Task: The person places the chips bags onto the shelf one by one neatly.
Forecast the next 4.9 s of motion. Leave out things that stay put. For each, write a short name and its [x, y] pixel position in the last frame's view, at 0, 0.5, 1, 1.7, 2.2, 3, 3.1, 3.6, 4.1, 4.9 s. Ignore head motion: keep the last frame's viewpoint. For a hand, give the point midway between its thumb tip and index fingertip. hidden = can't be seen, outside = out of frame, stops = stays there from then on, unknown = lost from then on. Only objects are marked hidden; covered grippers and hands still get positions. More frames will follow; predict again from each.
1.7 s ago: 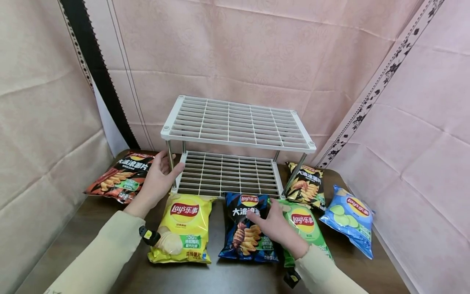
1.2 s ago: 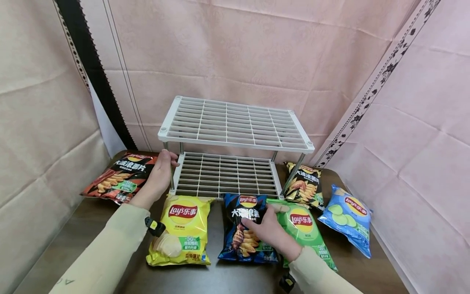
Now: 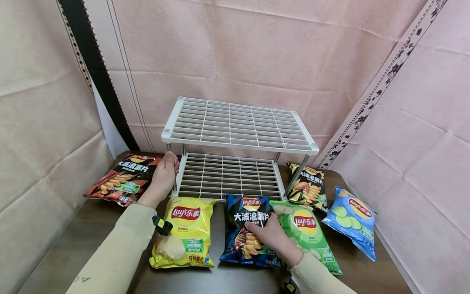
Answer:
dark blue and black Lay's chips bag: [250, 230] [250, 230] [249, 229] [254, 208] [248, 182] [237, 179] [237, 180] [235, 180] [221, 174] [201, 172]
right hand: [253, 218] [256, 214] [258, 212] [265, 192] [258, 170] [248, 169] [247, 170] [244, 180] [232, 174] [213, 172]

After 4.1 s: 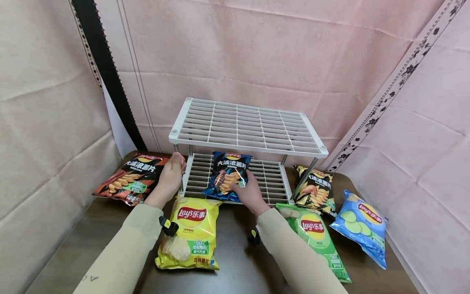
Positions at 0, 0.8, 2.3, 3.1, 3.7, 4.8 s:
dark blue and black Lay's chips bag: [228, 176] [208, 173] stops
green Lay's chips bag: [315, 240] [315, 240] [315, 240] [315, 240] [315, 240] [303, 239]
right hand: [238, 176] [220, 174] [252, 191] [299, 212] [309, 223] [312, 228]

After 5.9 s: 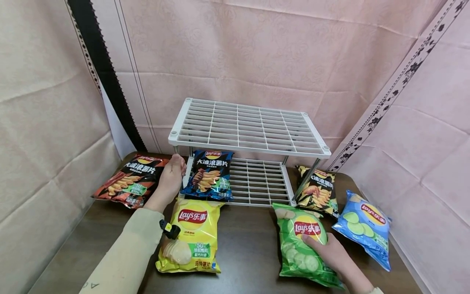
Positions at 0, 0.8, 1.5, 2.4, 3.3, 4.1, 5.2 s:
green Lay's chips bag: [305, 244] [294, 243] [272, 223] [260, 185] [253, 177] [247, 177] [247, 177]
right hand: [310, 236] [302, 233] [280, 211] [269, 176] [259, 168] [255, 168] [253, 167]

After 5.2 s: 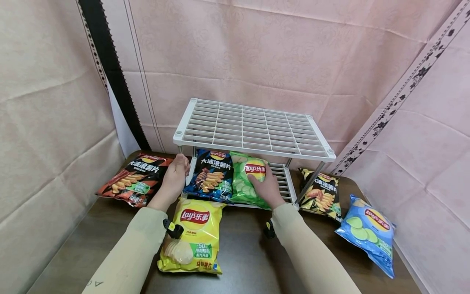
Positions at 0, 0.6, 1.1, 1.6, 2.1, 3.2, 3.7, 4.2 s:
right hand: [256, 169] [255, 166] [259, 171] [269, 194] [295, 210] [366, 213] [382, 225] [381, 231]

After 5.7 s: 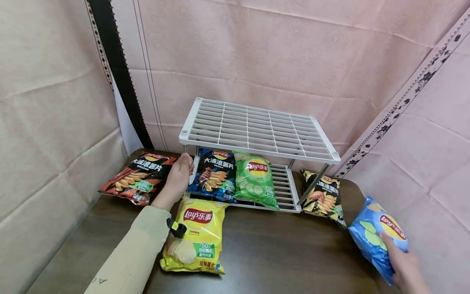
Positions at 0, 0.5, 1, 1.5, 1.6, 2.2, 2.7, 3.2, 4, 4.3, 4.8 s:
light blue Lay's lime chips bag: [379, 236] [361, 231] [340, 240] [315, 242] [309, 239] [285, 200] [281, 181] [281, 174] [278, 175] [278, 177] [279, 180]
right hand: [392, 242] [375, 233] [353, 236] [325, 230] [319, 227] [296, 192] [291, 171] [290, 163] [287, 166] [287, 166] [279, 173]

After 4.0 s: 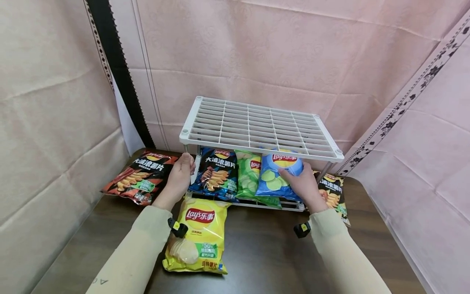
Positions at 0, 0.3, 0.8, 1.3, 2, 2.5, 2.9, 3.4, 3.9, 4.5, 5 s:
light blue Lay's lime chips bag: [281, 174] [280, 175] [281, 179] [282, 179] [283, 180] stops
right hand: [289, 165] [289, 164] [281, 172] [277, 173] [284, 182] [305, 201] [322, 201] [335, 194] stops

